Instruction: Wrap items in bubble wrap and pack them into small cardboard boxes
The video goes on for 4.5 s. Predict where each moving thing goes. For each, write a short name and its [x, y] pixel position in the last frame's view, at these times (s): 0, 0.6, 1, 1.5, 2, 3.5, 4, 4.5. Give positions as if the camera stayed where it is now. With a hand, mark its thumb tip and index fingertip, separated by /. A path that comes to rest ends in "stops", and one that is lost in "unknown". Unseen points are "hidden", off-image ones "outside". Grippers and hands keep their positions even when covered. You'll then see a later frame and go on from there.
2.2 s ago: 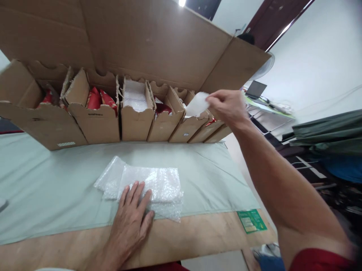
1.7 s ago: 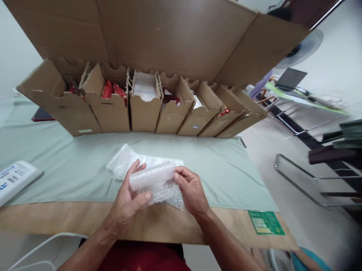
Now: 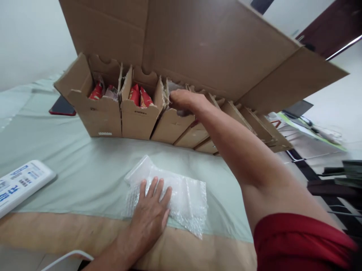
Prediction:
bubble wrap piece: [177, 96] [166, 182] [155, 181] [155, 181] [155, 181] hidden hidden hidden
curled bubble wrap piece: [111, 93] [111, 93] [111, 93] [111, 93] [111, 93] [103, 92] [177, 153] [180, 163]
left hand: [161, 203]/[170, 187] [140, 187]/[135, 168] [151, 199]/[153, 183] [153, 205]/[165, 194] [152, 206]/[164, 191] [159, 206]/[166, 188] [157, 206]/[163, 193] [156, 206]/[159, 194]
right hand: [163, 95]/[170, 101] [191, 189]/[187, 196] [167, 198]/[165, 189] [167, 116]/[160, 119] [144, 94]/[144, 96] [100, 85]/[100, 88] [205, 161]/[206, 161] [224, 162]/[224, 142]

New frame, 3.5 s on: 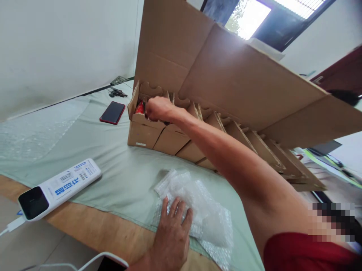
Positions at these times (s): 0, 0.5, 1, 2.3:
stack of bubble wrap sheets: [201, 215] [201, 215] [201, 215] [197, 223]
curled bubble wrap piece: [147, 111] [212, 177] [211, 187] [185, 197]
left hand: [186, 228]/[193, 210] [185, 227]/[191, 214] [185, 228]/[187, 215] [207, 216]/[189, 206]
right hand: [153, 109]/[152, 111] [251, 193]/[248, 192] [266, 197]/[263, 177] [193, 228]/[190, 201]

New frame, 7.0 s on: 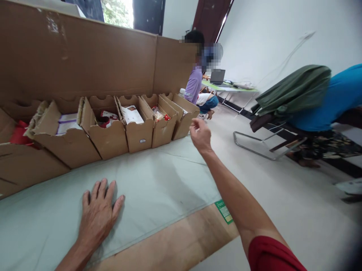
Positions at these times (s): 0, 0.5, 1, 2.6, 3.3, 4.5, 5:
small cardboard box with Super Meal carton: [184, 116] [180, 117] [188, 128] [149, 171] [117, 151] [110, 148] [110, 148]
right hand: [189, 127]/[189, 120] [187, 118]/[181, 113] [197, 129]/[191, 128] [174, 180]/[176, 167] [147, 168]/[144, 163] outside unknown

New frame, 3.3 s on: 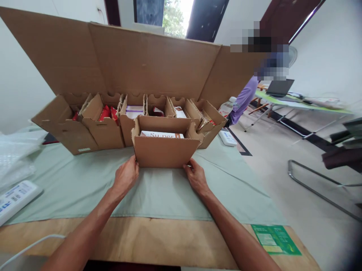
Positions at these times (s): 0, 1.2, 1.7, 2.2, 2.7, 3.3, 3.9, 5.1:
long bubble wrap sheet: hidden hidden outside [110, 191] [159, 180] [157, 180] [173, 194] hidden
left hand: [136, 164]/[138, 163] [137, 197]/[134, 177] unknown
right hand: [185, 166]/[182, 161] [11, 182]/outside outside [131, 170]/[145, 177] [204, 165]/[201, 163] [189, 186]/[187, 190] [195, 188]/[197, 194] [222, 209]/[200, 173]

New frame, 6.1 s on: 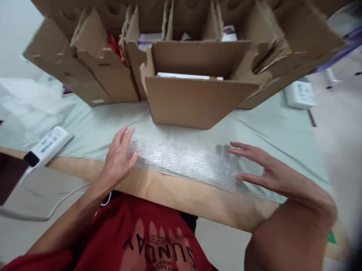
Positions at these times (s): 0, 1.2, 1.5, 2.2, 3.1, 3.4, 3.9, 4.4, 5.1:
long bubble wrap sheet: [182, 162] [165, 144] [165, 151] [165, 148] [165, 148] [165, 148] [165, 158] [153, 153] [165, 151]
left hand: [138, 150]/[136, 131] [130, 136]/[127, 126] [126, 142]/[120, 126] [150, 166]/[157, 153] [144, 166]/[148, 150] [149, 172]/[154, 157] [146, 175]/[151, 159] [132, 174]/[143, 158] [121, 153]/[121, 154]
right hand: [233, 176]/[224, 152] [217, 147]/[223, 137] [219, 150]/[233, 136] [188, 169]/[191, 154] [216, 173]/[218, 162] [223, 188]/[227, 178] [227, 185]/[231, 177] [223, 192]/[215, 186] [231, 185]/[229, 185]

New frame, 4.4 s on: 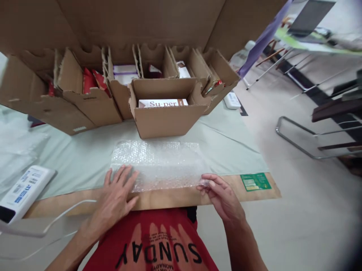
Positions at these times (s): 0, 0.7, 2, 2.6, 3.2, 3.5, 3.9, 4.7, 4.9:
long bubble wrap sheet: [159, 166] [161, 160] [149, 166] [132, 175] [114, 165] [121, 163] [117, 158] stops
left hand: [131, 188]/[138, 171] [119, 172]/[117, 173] [105, 149]/[102, 134] [130, 210]/[148, 192] [124, 193]/[130, 190] [122, 184]/[124, 178] [119, 180]/[116, 167] [120, 181]/[123, 175] [119, 174]/[122, 168]
right hand: [206, 177]/[200, 175] [209, 171]/[208, 171] [183, 172]/[181, 159] [161, 187]/[158, 184] [157, 192]/[156, 169] [142, 177]/[141, 168] [147, 181]/[139, 170] [141, 175]/[135, 169] [141, 179]/[133, 174]

